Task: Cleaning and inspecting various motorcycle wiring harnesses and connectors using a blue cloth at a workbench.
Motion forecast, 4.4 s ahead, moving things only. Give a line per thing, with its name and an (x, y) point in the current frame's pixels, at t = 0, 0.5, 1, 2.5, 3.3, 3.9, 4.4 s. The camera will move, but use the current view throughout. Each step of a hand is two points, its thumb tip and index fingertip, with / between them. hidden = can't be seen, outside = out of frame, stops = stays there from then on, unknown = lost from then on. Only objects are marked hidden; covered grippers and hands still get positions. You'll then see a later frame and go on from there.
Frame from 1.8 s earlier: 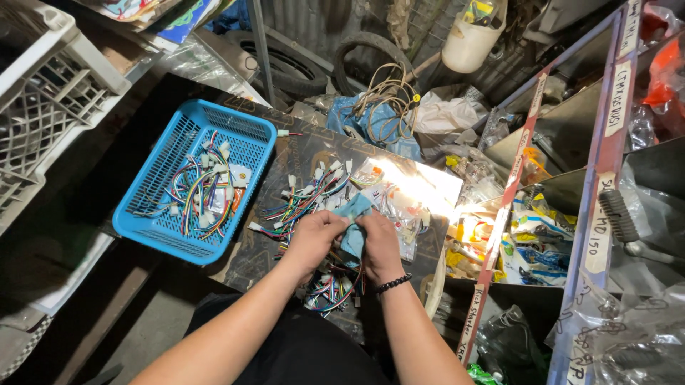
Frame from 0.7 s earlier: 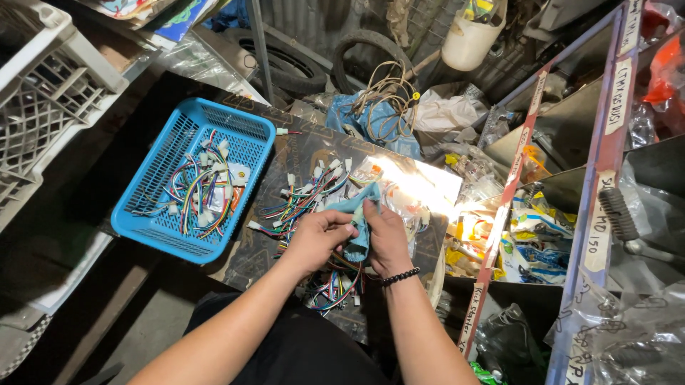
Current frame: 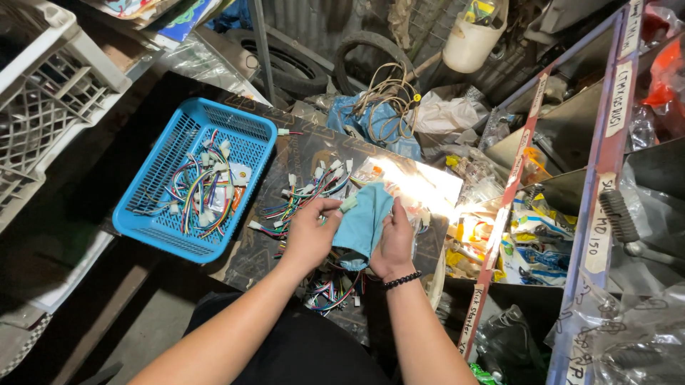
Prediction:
left hand: (341, 214)/(342, 205) (339, 215)/(344, 205) (345, 221)/(349, 213) (349, 223)/(355, 216) (347, 217)/(352, 207) (344, 220)/(346, 211) (341, 217)/(343, 211)
right hand: (398, 199)/(366, 194) (380, 215)/(373, 214) (370, 216)/(361, 216) (355, 219)/(345, 219) (347, 223)/(341, 221) (346, 224)/(343, 219) (351, 222)/(349, 213)

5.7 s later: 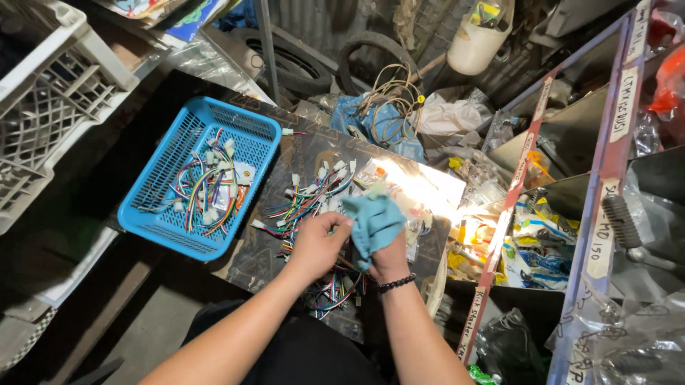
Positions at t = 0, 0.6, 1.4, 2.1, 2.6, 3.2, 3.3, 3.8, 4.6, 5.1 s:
light blue cloth: (374, 224) (374, 224) (380, 221) (368, 230) (357, 232) (313, 213) (298, 211) (226, 202) (224, 182) (234, 175)
wiring harness with white connector: (349, 226) (350, 221) (357, 220) (347, 226) (338, 220) (298, 202) (283, 198) (214, 194) (214, 174) (218, 169)
left hand: (348, 226)/(352, 231) (351, 224)/(352, 219) (356, 225)/(357, 220) (344, 231)/(347, 226) (335, 225)/(336, 222) (297, 206)/(299, 202) (283, 204)/(286, 198) (213, 199)/(216, 194) (213, 180)/(216, 178) (219, 176)/(217, 166)
right hand: (360, 211)/(357, 205) (364, 207)/(360, 207) (377, 199)/(369, 203) (361, 212)/(357, 213) (351, 215)/(347, 216) (303, 195)/(301, 205) (288, 192)/(286, 202) (216, 183)/(215, 193) (217, 165)/(218, 174) (227, 158)/(227, 169)

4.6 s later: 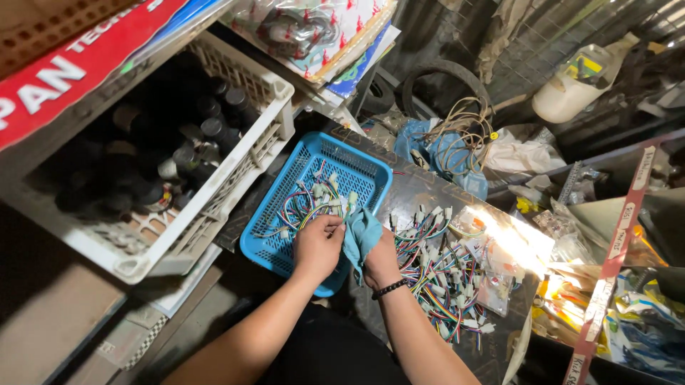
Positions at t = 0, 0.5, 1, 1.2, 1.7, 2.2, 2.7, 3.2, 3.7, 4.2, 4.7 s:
light blue cloth: (361, 236) (361, 224) (396, 252) (430, 280) (473, 330) (482, 322) (485, 312) (472, 311) (485, 310) (491, 306) (475, 314)
wiring harness with white connector: (342, 222) (339, 213) (378, 237) (413, 261) (465, 308) (472, 301) (467, 286) (458, 287) (483, 283) (483, 275) (481, 255)
left hand: (344, 229)/(342, 225) (342, 222)/(337, 209) (382, 242)/(379, 231) (416, 267)/(414, 258) (468, 316)/(471, 309) (477, 311)/(473, 300) (471, 295)/(463, 282) (463, 295)/(451, 288) (485, 286)/(483, 283) (489, 284)/(484, 281) (487, 259)/(482, 243)
right hand: (357, 219)/(353, 226) (358, 209)/(352, 216) (397, 237)/(389, 239) (432, 262)/(421, 262) (480, 314)/(467, 310) (492, 307)/(482, 302) (488, 299)/(491, 292) (476, 301)/(476, 294) (483, 305)/(481, 290) (486, 302)/(485, 292) (484, 302)/(481, 302)

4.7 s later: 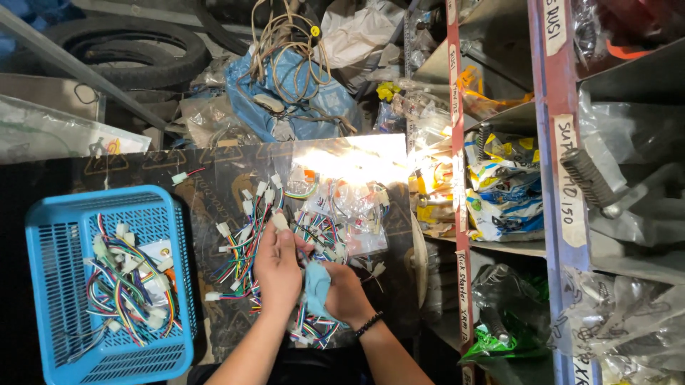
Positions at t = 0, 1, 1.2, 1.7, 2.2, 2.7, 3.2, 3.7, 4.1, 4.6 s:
light blue cloth: (317, 288) (307, 319) (340, 305) (363, 258) (349, 256) (344, 261) (348, 261) (340, 262) (335, 260) (337, 255)
wiring harness with white connector: (284, 231) (307, 226) (316, 222) (333, 236) (327, 247) (323, 249) (326, 256) (327, 268) (317, 273) (321, 272)
left hand: (288, 235)/(282, 212) (306, 241)/(315, 233) (315, 240)/(323, 233) (332, 253)/(330, 234) (327, 264)/(330, 246) (325, 267)/(329, 255) (325, 275)/(328, 265) (332, 280)/(336, 277) (320, 283)/(326, 281) (312, 289)/(322, 287)
right hand: (324, 265)/(317, 272) (312, 308)/(310, 302) (342, 304)/(334, 302) (367, 250)/(371, 252) (350, 249)/(351, 251) (346, 250)/(344, 249) (345, 244)/(340, 241) (340, 247)/(331, 244) (335, 247)/(325, 244) (332, 243)/(325, 246)

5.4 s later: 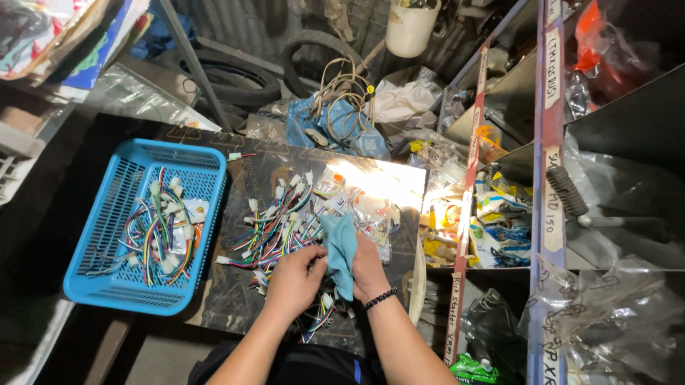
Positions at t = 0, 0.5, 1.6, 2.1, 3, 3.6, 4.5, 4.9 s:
light blue cloth: (340, 248) (362, 234) (385, 204) (385, 197) (389, 188) (386, 184) (342, 194) (311, 224)
wiring harness with white connector: (323, 251) (349, 237) (377, 195) (378, 200) (379, 192) (381, 194) (333, 204) (301, 227)
left hand: (324, 263)/(324, 255) (352, 239)/(355, 236) (378, 197)/(376, 197) (377, 206)/(376, 208) (377, 195)/(375, 198) (380, 201)/(378, 204) (339, 207)/(337, 211) (304, 230)/(304, 237)
right hand: (337, 244)/(335, 238) (369, 215)/(361, 220) (391, 195)/(385, 199) (397, 191)/(386, 194) (395, 184)/(388, 187) (393, 180)/(388, 184) (346, 183)/(338, 186) (313, 215)/(306, 212)

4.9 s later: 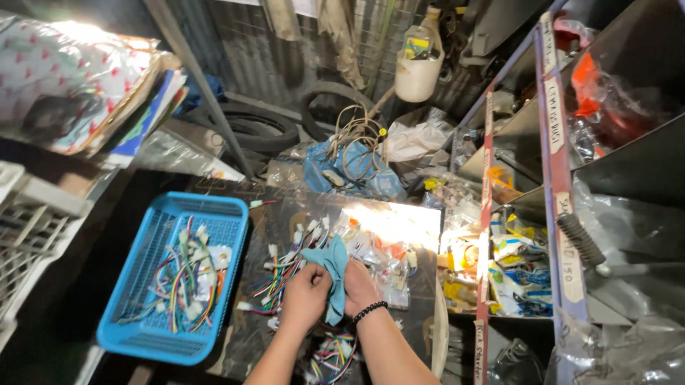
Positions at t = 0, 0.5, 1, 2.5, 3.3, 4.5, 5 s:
light blue cloth: (333, 271) (335, 296) (335, 308) (327, 305) (341, 289) (340, 293) (348, 283)
wiring harness with white connector: (323, 275) (322, 304) (326, 304) (315, 312) (332, 300) (323, 293) (330, 289)
left hand: (327, 278)/(327, 285) (328, 308)/(330, 311) (324, 320)/(328, 320) (320, 317)/(321, 313) (332, 313)/(332, 311) (323, 302)/(329, 297) (326, 300)/(332, 299)
right hand: (335, 261)/(328, 259) (342, 285)/(334, 286) (335, 294)/(329, 296) (314, 296)/(324, 308) (328, 287)/(326, 282) (334, 281)/(334, 285) (331, 284)/(333, 291)

